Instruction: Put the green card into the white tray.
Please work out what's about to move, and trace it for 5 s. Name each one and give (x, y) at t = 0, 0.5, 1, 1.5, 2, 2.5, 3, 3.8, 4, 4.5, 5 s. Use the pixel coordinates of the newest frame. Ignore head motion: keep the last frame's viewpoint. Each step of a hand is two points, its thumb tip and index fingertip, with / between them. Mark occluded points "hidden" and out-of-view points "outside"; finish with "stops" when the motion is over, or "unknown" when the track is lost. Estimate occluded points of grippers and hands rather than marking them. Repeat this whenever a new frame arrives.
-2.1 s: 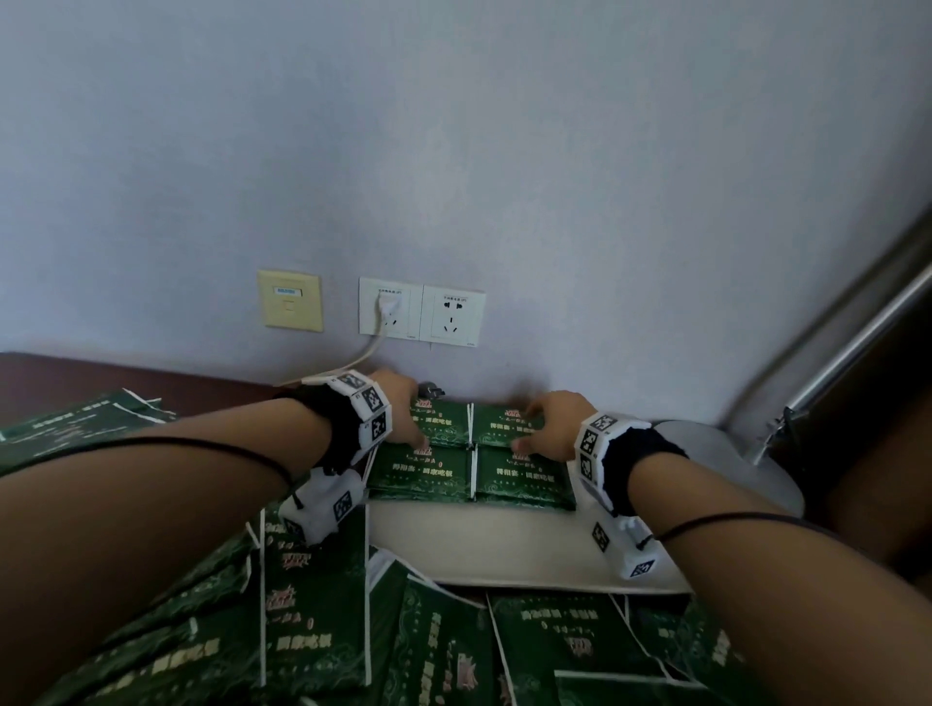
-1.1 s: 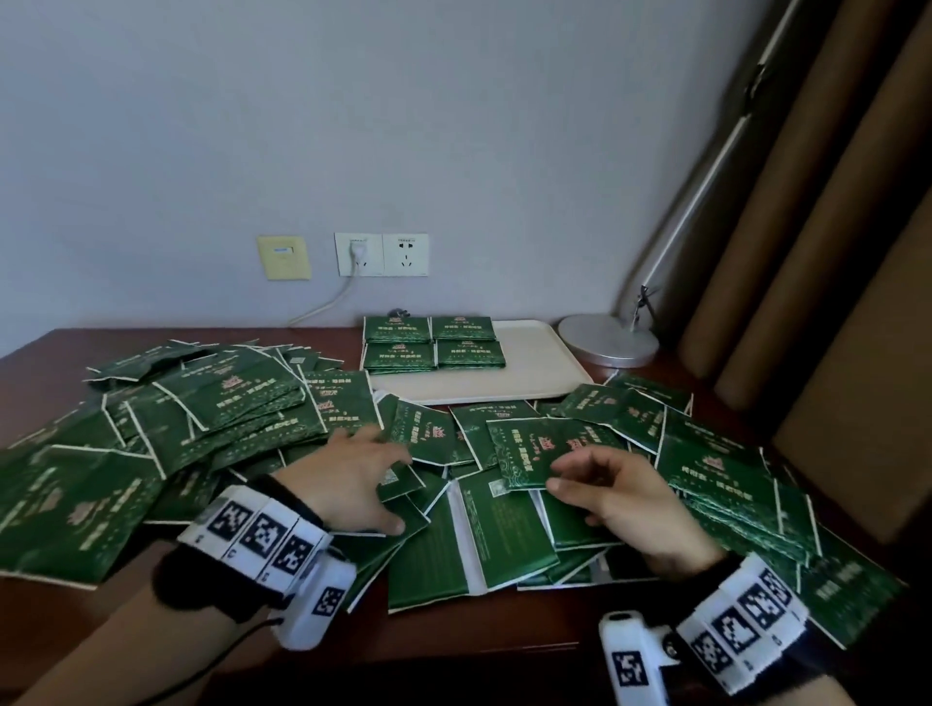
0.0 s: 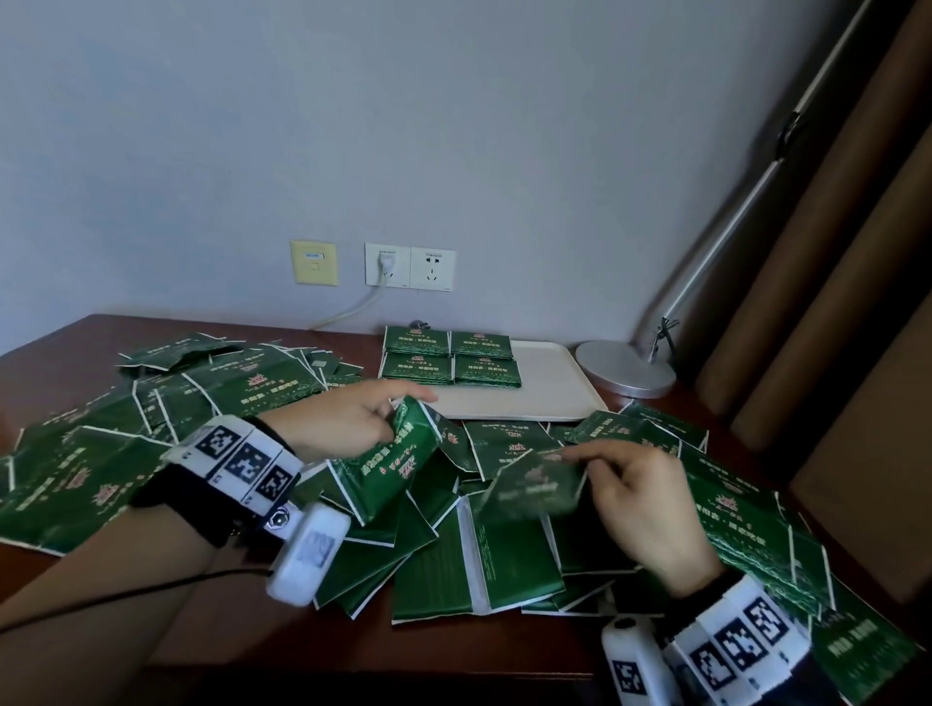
green packet: (386, 459) (399, 487) (406, 470) (431, 416) (438, 320) (430, 375) (433, 370) (443, 363) stops
green packet: (532, 488) (532, 471) (528, 460) (521, 456) (541, 348) (506, 397) (491, 396) (494, 378) stops
green packet: (454, 444) (454, 444) (454, 444) (454, 444) (454, 444) (454, 444) (454, 444) (454, 444) (435, 447) (441, 464) (442, 484)
green packet: (510, 443) (510, 443) (510, 443) (510, 443) (510, 443) (510, 443) (510, 443) (508, 450) (506, 452) (528, 397) (540, 399)
left hand: (388, 435)/(440, 403) (402, 449)/(440, 451) (427, 460)/(433, 446) (432, 388)/(420, 396) (408, 327)/(429, 301) (402, 387)/(422, 384) (418, 392)/(425, 380) (429, 433)/(436, 416) (433, 450)/(446, 426) (452, 456)/(448, 446) (451, 479)/(478, 426)
right hand: (594, 461)/(561, 456) (540, 461)/(535, 423) (529, 429)/(527, 426) (525, 417)/(523, 425) (558, 346)/(557, 335) (524, 402)/(518, 399) (506, 396)/(520, 377) (526, 450)/(519, 416) (535, 462)/(514, 422) (550, 378)/(550, 386) (557, 375)/(552, 376)

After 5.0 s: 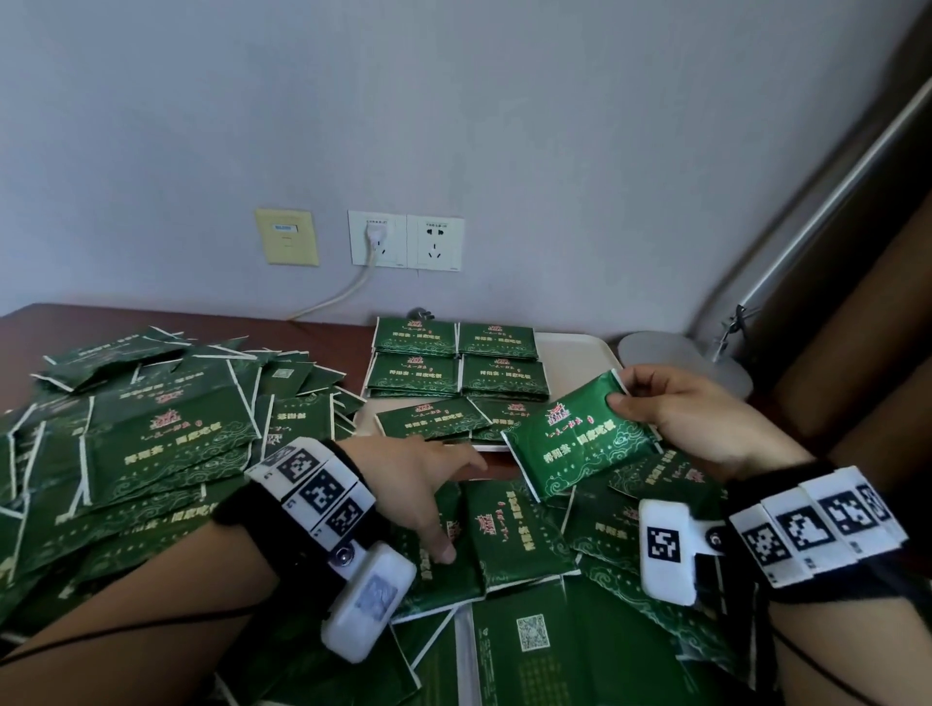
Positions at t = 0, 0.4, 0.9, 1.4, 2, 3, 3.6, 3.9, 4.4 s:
green packet: (437, 560) (454, 486) (441, 411) (437, 389) (456, 413) (436, 414) (418, 413) stops
green packet: (578, 434) (596, 378) (576, 348) (561, 391) (532, 421) (517, 415) (514, 414) stops
left hand: (449, 561)/(490, 468) (440, 459)/(481, 435) (422, 414)/(410, 423) (435, 382)/(424, 359) (448, 479)/(470, 452) (442, 462)/(452, 422) (455, 488)/(471, 437) (432, 457)/(449, 430) (377, 522)/(406, 493)
right hand: (604, 402)/(598, 405) (642, 349)/(630, 351) (617, 318)/(609, 322) (593, 365)/(593, 370) (541, 431)/(559, 412) (521, 448)/(533, 430) (520, 450)/(535, 451) (502, 427)/(509, 414) (515, 583)/(480, 522)

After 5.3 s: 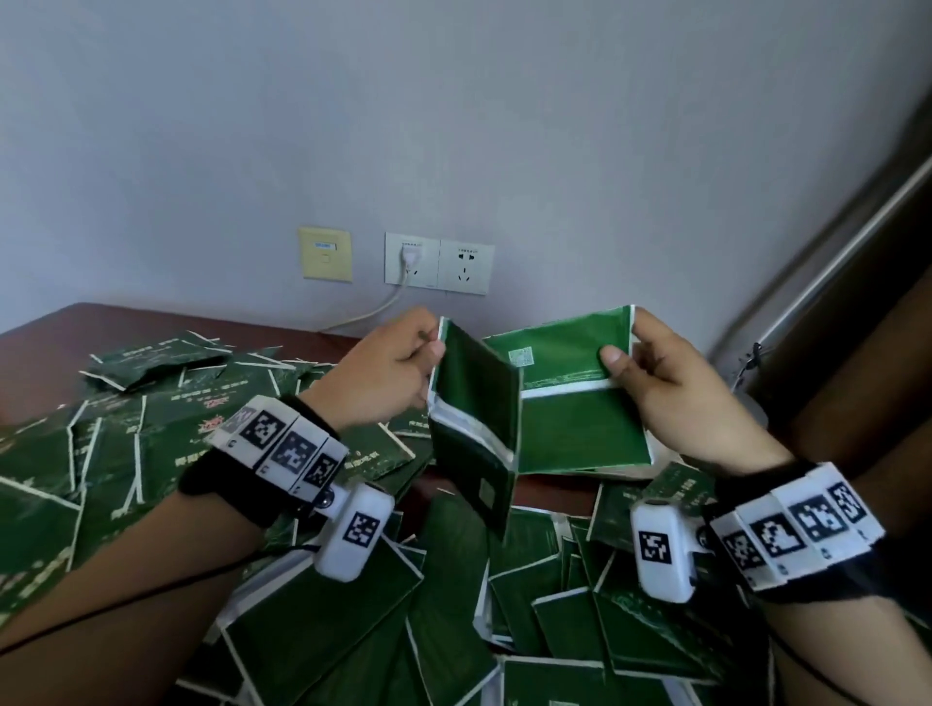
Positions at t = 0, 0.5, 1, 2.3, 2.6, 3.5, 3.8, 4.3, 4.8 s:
green packet: (475, 422) (475, 427) (462, 482) (457, 358) (445, 385) (441, 392) stops
green packet: (571, 390) (573, 397) (567, 439) (564, 359) (548, 394) (527, 401) stops
green packet: (320, 619) (320, 619) (320, 619) (320, 619) (320, 619) (320, 619) (320, 619) (349, 652) (361, 594)
green packet: (532, 684) (532, 684) (532, 684) (532, 684) (532, 684) (532, 684) (532, 684) (532, 684) outside
left hand: (441, 343)/(436, 352) (424, 360)/(434, 354) (489, 454)/(479, 448) (437, 350)/(463, 328) (428, 373)/(431, 350) (451, 409)/(428, 399) (433, 563)/(434, 517) (364, 646)/(399, 549) (361, 571)/(419, 493)
right hand: (604, 351)/(585, 338) (582, 388)/(583, 391) (571, 448)/(561, 422) (596, 366)/(595, 334) (563, 394)/(583, 394) (568, 386)/(580, 390) (592, 499)/(594, 493) (574, 694)/(590, 656) outside/(561, 704)

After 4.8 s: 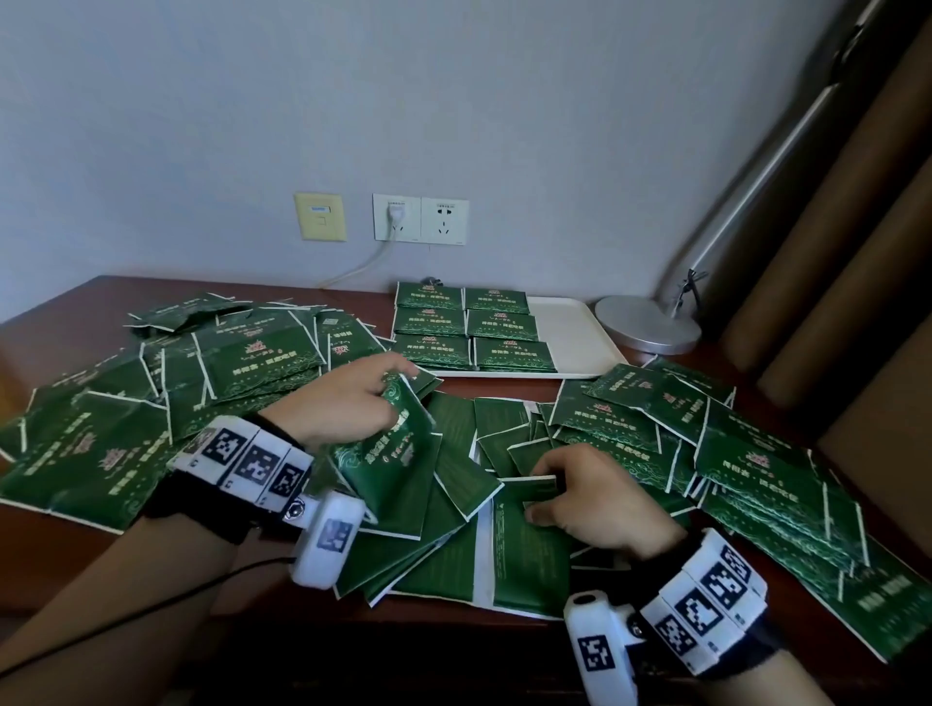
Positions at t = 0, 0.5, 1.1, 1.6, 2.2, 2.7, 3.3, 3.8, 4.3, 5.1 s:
green packet: (386, 444) (400, 464) (404, 466) (457, 376) (434, 296) (433, 307) stops
green packet: (488, 544) (541, 486) (544, 497) (554, 349) (515, 311) (506, 321) stops
green packet: hidden hidden (357, 516) (357, 516) (357, 516) (357, 516) (357, 516) (366, 550) (423, 419) (425, 442)
green packet: hidden hidden hidden (567, 493) (567, 493) (567, 493) (567, 493) (574, 521) (492, 416) (471, 464)
left hand: (386, 421)/(421, 374) (411, 457)/(425, 403) (410, 465)/(435, 421) (447, 348)/(445, 345) (407, 305)/(422, 297) (426, 304)/(417, 303) (439, 444)/(448, 419) (435, 456)/(435, 448) (446, 334)/(436, 331) (434, 409)/(434, 398)
right hand: (525, 515)/(528, 494) (523, 451)/(514, 425) (558, 516)/(573, 475) (574, 334)/(581, 328) (541, 317)/(534, 301) (528, 311)/(533, 310) (511, 376)/(515, 366) (529, 458)/(508, 443) (528, 353)/(528, 349) (498, 444)/(476, 393)

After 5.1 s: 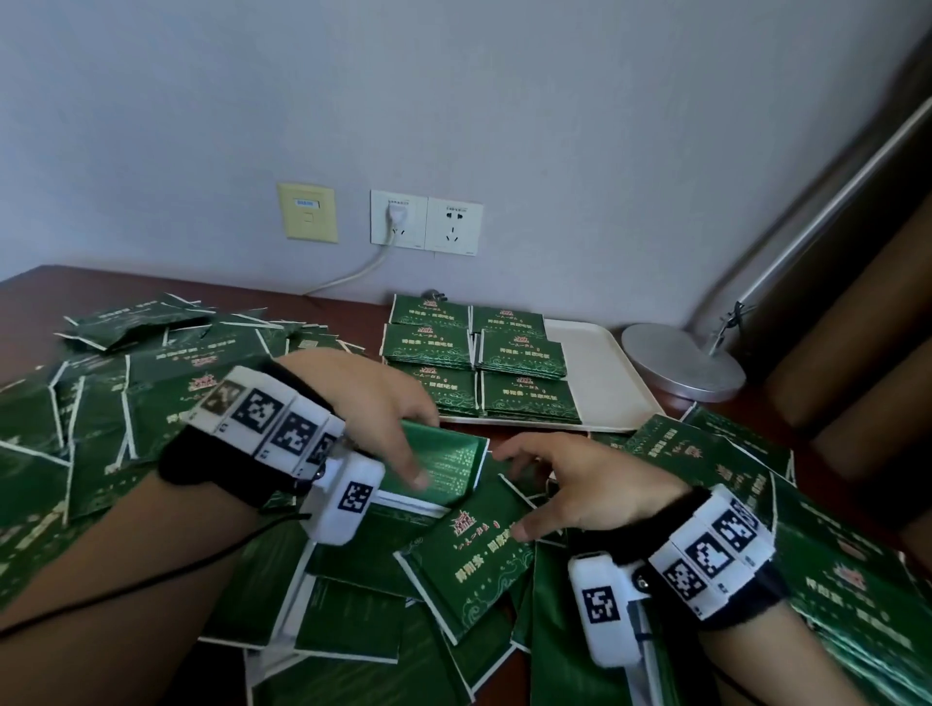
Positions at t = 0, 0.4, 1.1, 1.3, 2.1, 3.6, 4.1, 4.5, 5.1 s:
green packet: (415, 488) (415, 469) (420, 451) (449, 372) (436, 372) hidden (440, 371) stops
green packet: (473, 550) (512, 468) (572, 396) (585, 372) (536, 387) hidden (528, 388) stops
green packet: hidden hidden (448, 522) (448, 522) (448, 522) (444, 452) (461, 500) (473, 509) (465, 521)
green packet: hidden hidden (513, 536) (513, 536) (513, 536) (537, 444) (522, 446) (519, 447) (507, 453)
left hand: (430, 493)/(431, 468) (413, 450)/(420, 437) (402, 453)/(399, 417) (447, 353)/(430, 324) (403, 377)/(420, 354) (419, 362)/(418, 366) (382, 425)/(407, 447) (439, 520)/(461, 469) (445, 490)/(450, 472)
right hand: (512, 535)/(485, 457) (553, 475)/(530, 452) (603, 394)/(596, 388) (617, 375)/(616, 370) (567, 389)/(574, 388) (547, 391)/(560, 393) (601, 459)/(598, 462) (542, 445)/(555, 427) (539, 481)/(536, 424)

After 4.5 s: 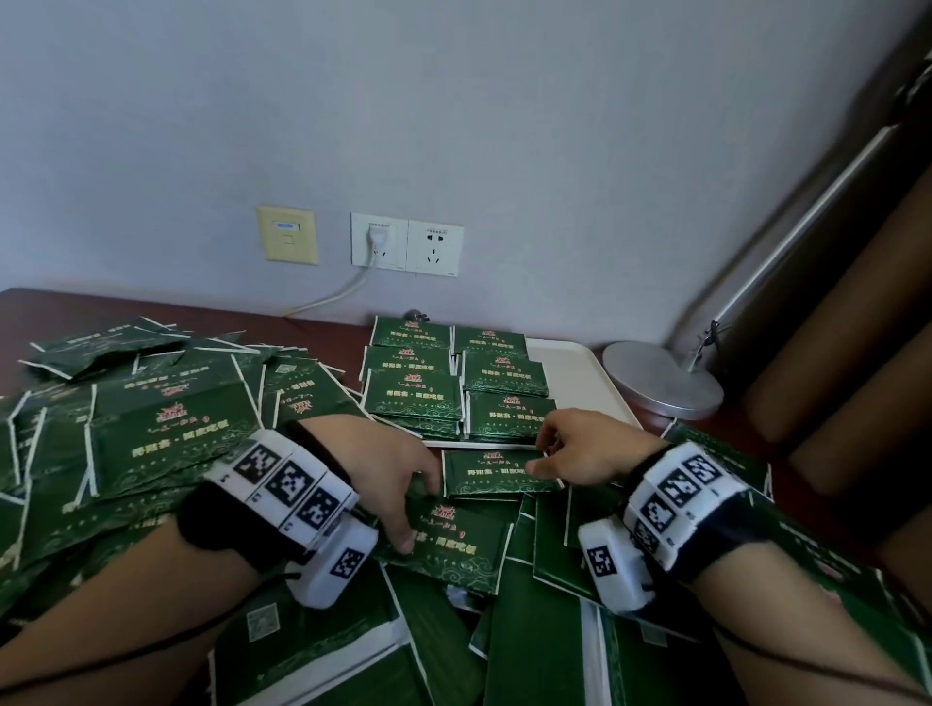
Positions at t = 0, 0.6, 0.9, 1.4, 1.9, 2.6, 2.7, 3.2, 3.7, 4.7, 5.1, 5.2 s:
green packet: (451, 539) (444, 552) (453, 438) (415, 300) (414, 328) stops
green packet: (499, 472) (488, 478) (485, 502) (537, 315) (495, 334) stops
green packet: hidden hidden hidden hidden hidden (422, 538) (422, 538) (422, 526) (418, 472) (413, 525) (411, 513) (407, 481)
green packet: hidden hidden (484, 540) (484, 540) (484, 540) (484, 540) (484, 540) (471, 527) (489, 483) (526, 522) (526, 508) (539, 487)
left hand: (416, 552)/(440, 496) (423, 520)/(428, 500) (439, 410)/(444, 392) (398, 281)/(400, 262) (397, 315)/(381, 297) (452, 410)/(434, 408) (455, 462)/(446, 440) (405, 532)/(439, 478) (432, 455)/(425, 439) (407, 520)/(415, 499) (390, 519)/(387, 490) (399, 466)/(403, 446)
right hand: (522, 469)/(536, 450) (520, 506)/(516, 447) (520, 480)/(518, 442) (561, 305)/(566, 298) (509, 333)/(526, 328) (541, 403)/(548, 405) (520, 435)/(525, 433) (485, 517)/(468, 476) (509, 457)/(509, 444) (579, 539)/(547, 522) (579, 519)/(549, 475) (583, 473)/(566, 437)

